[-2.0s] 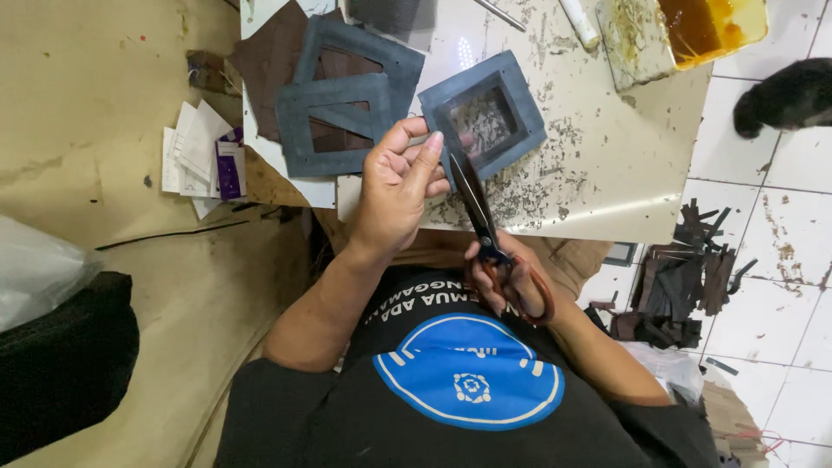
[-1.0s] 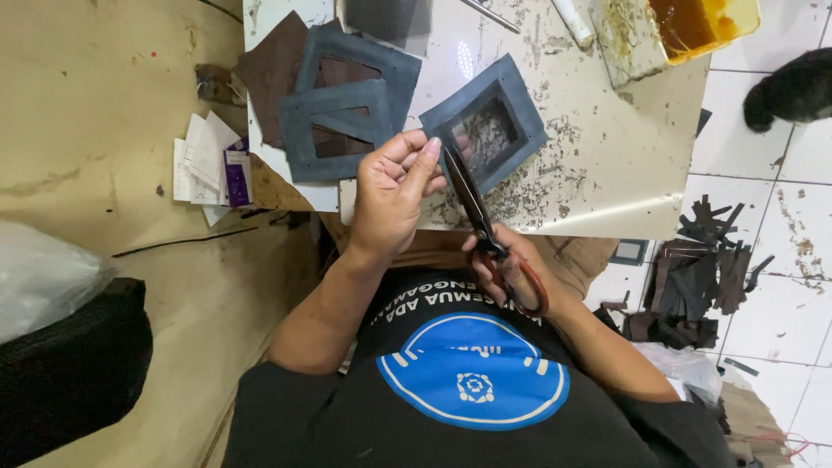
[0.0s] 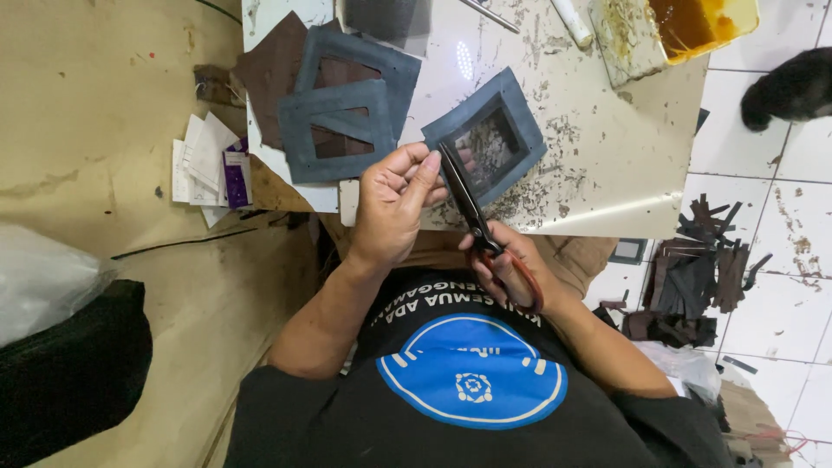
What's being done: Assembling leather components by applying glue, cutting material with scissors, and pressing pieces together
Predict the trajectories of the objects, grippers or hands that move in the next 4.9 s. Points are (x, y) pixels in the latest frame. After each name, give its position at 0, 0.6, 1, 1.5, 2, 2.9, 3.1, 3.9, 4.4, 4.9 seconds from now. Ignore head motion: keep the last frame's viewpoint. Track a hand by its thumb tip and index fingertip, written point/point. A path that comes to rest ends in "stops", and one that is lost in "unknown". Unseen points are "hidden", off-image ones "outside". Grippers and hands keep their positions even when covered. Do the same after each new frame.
blue-grey leather frame with clear window: (486, 143) (482, 142) (479, 143) (480, 142) (484, 142) (465, 143) (470, 134) (464, 147) (472, 142) (504, 123)
large scissors with red-brown handles: (484, 238) (482, 234) (479, 236) (483, 239) (504, 243) (613, 115) stops
left hand: (438, 149)/(450, 155) (433, 156)/(450, 154) (433, 155)/(450, 149) (432, 157)/(450, 151) (430, 164)/(443, 161) (451, 223)/(441, 196) (393, 196)/(388, 212) (385, 154)/(375, 124) (404, 134)/(393, 100) (482, 124)/(475, 111)
right hand: (505, 254)/(461, 243) (511, 246)/(457, 242) (508, 239)/(454, 240) (510, 243)/(456, 241) (523, 262)/(479, 241) (470, 136)/(502, 53) (389, 166)/(398, 83) (387, 116)/(411, 29) (539, 79)/(551, 24) (603, 121)/(595, 90)

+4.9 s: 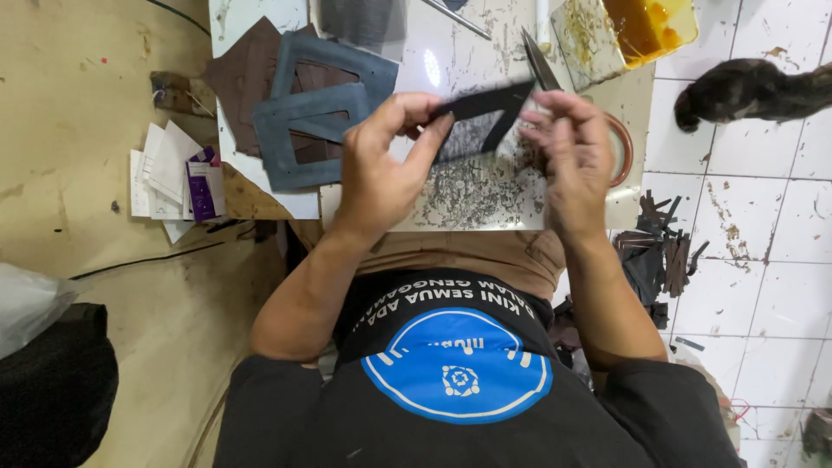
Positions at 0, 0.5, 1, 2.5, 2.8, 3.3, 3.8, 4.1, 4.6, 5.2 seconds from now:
blue-grey leather frame with clear window: (474, 124) (460, 180) (456, 193) (487, 162) (483, 173) (477, 180) (446, 172) (421, 171) stops
large scissors with red-brown handles: (569, 104) (569, 104) (569, 104) (569, 104) (569, 104) (569, 104) (574, 121) (569, 133) (520, 266) (520, 268)
left hand: (455, 125)/(448, 112) (434, 225)/(422, 172) (452, 246)/(426, 255) (452, 241)/(463, 217) (451, 234)/(472, 170) (458, 224)/(470, 204) (446, 132)/(446, 135) (440, 124)/(429, 142) (441, 121)/(426, 137) (450, 128)/(431, 144)
right hand: (564, 120)/(555, 92) (488, 141)/(482, 99) (351, 136)/(352, 54) (494, 230)/(491, 188) (500, 235)/(490, 222) (500, 232)/(496, 199) (579, 166)/(606, 121) (576, 176)/(581, 125) (553, 288)/(499, 274) (562, 290)/(498, 278)

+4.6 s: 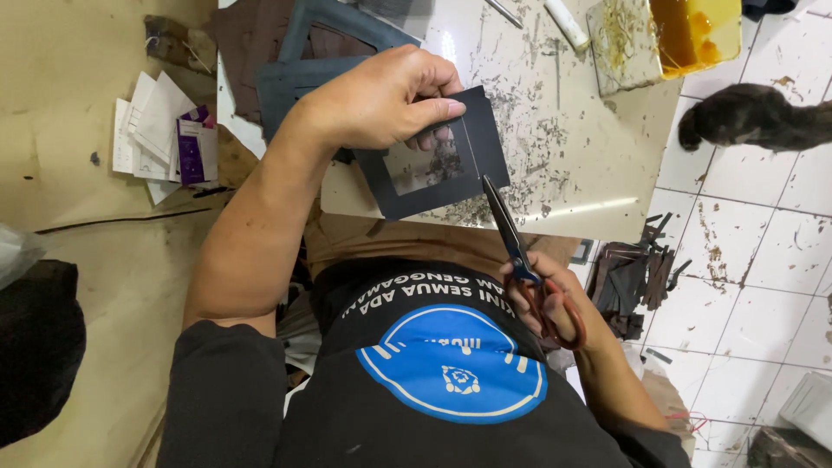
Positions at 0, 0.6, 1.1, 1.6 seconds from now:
large scissors with red-brown handles: (524, 270) (523, 273) (518, 276) (506, 266)
left hand: (461, 110)/(444, 125) (471, 118)/(449, 133) (468, 123)/(446, 133) (462, 147)/(439, 125)
right hand: (556, 297)/(499, 276) (565, 301)/(497, 279) (544, 303)/(492, 281) (504, 284)/(487, 262)

